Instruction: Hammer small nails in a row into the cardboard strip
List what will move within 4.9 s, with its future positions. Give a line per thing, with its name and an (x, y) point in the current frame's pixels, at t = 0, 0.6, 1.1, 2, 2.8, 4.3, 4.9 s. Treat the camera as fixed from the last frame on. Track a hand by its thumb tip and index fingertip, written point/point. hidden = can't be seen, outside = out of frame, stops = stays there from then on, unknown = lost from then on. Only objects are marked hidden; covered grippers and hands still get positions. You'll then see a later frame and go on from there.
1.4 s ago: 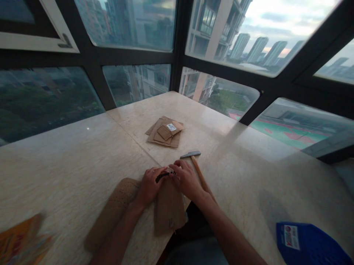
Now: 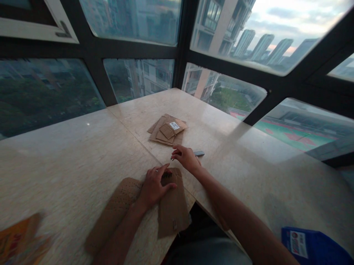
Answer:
brown cardboard strip: (174, 204) (173, 205) (174, 204) (173, 205) (172, 202) (175, 214) (295, 244)
bunch of small black nails: (172, 159) (166, 158) (166, 162) (161, 163) (163, 161) stops
left hand: (176, 184)/(170, 165) (175, 182)/(165, 159) (175, 182)/(165, 159) (170, 187)/(154, 155) (170, 186)/(158, 155) (171, 176)/(169, 179) (222, 211)/(221, 199)
right hand: (173, 156)/(170, 149) (167, 178)/(165, 175) (173, 169)/(166, 171) (160, 179)/(159, 176) (164, 159)/(160, 158) (190, 230)/(185, 228) outside

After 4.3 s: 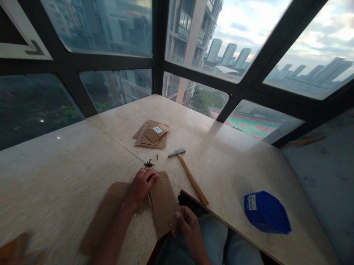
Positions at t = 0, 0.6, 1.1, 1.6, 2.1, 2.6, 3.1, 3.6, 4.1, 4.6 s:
brown cardboard strip: (164, 203) (245, 200) (279, 216) (277, 218) (267, 214) (273, 214) (274, 214) stops
left hand: (158, 174)/(157, 177) (197, 189)/(196, 181) (267, 215)/(270, 209) (270, 221)/(274, 216) (253, 218)/(233, 204) (278, 235)/(257, 223) (262, 230)/(242, 220) outside/(242, 251) (272, 221)/(255, 216) (278, 226)/(263, 220)
right hand: (177, 212)/(174, 214) (265, 228)/(248, 219) (293, 244)/(272, 232) (296, 251)/(273, 239) (287, 258)/(259, 250) (278, 253)/(256, 252) (276, 255)/(257, 257) outside outside (316, 245)/(297, 251)

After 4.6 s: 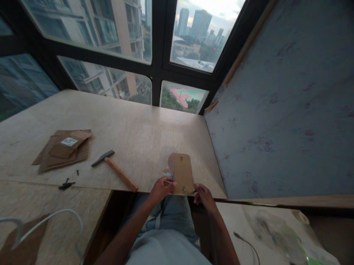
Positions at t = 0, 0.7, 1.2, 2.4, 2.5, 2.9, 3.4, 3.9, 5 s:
left hand: (177, 183)/(174, 183) (176, 186)/(172, 183) (176, 184)/(173, 184) (179, 187)/(177, 194) (179, 187)/(176, 193) (179, 186)/(175, 194) (179, 185)/(177, 193) (166, 187)/(166, 194) (67, 182)/(69, 181)
right hand: (196, 183)/(193, 189) (190, 185)/(190, 191) (189, 187)/(190, 191) (183, 172)/(184, 164) (183, 172)/(183, 164) (184, 171)/(185, 163) (184, 171)/(187, 162) (185, 170)/(188, 163) (123, 184)/(122, 179)

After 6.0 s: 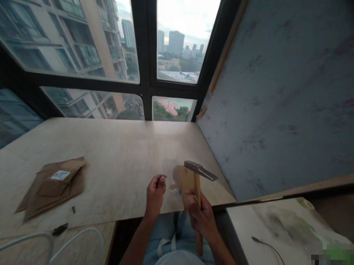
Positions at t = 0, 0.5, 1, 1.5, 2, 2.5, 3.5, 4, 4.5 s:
wooden-handled hammer: (197, 194) (218, 193) (215, 192) (215, 192) (215, 189) (210, 183) stops
small black nail: (165, 177) (193, 169) (194, 168) (194, 169) stops
left hand: (164, 176)/(165, 179) (192, 167)/(191, 168) (192, 168)/(193, 167) (192, 169)/(194, 168) (192, 170)/(194, 168) (191, 172)/(191, 164) stops
right hand: (190, 198)/(186, 194) (214, 196)/(209, 197) (211, 194)/(207, 195) (211, 194)/(207, 195) (211, 190)/(207, 191) (209, 187)/(205, 189) (206, 188)/(205, 192) stops

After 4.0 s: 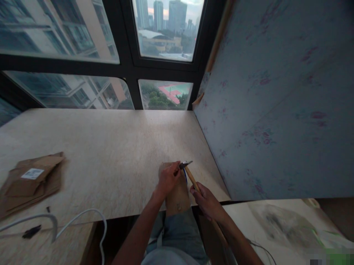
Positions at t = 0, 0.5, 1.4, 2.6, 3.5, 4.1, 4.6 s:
wooden-handled hammer: (195, 184) (197, 185) (204, 190) (201, 194) (202, 194) (198, 189) (200, 186)
left hand: (179, 170)/(181, 162) (179, 170)/(181, 162) (175, 173)/(176, 165) (177, 181)/(172, 170) (182, 172)/(184, 171) stops
right hand: (192, 189)/(193, 194) (193, 190)/(194, 195) (198, 194)/(197, 196) (192, 196)/(196, 196) (194, 196)/(196, 196) (197, 191)/(196, 197) (197, 190)/(197, 195)

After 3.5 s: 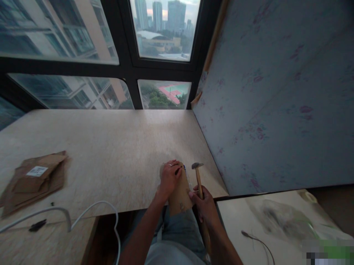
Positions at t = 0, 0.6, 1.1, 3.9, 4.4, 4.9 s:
wooden-handled hammer: (200, 189) (196, 183) (198, 181) hidden (169, 197) (175, 204)
small black nail: hidden hidden hidden hidden (33, 236) (42, 232)
left hand: (180, 169)/(183, 168) (180, 170)/(184, 168) (180, 170)/(184, 169) (32, 236)/(37, 235) (27, 241)/(28, 241) (41, 233)/(44, 235)
right hand: (192, 191)/(195, 192) (194, 185)/(194, 192) (194, 184)/(194, 190) unknown

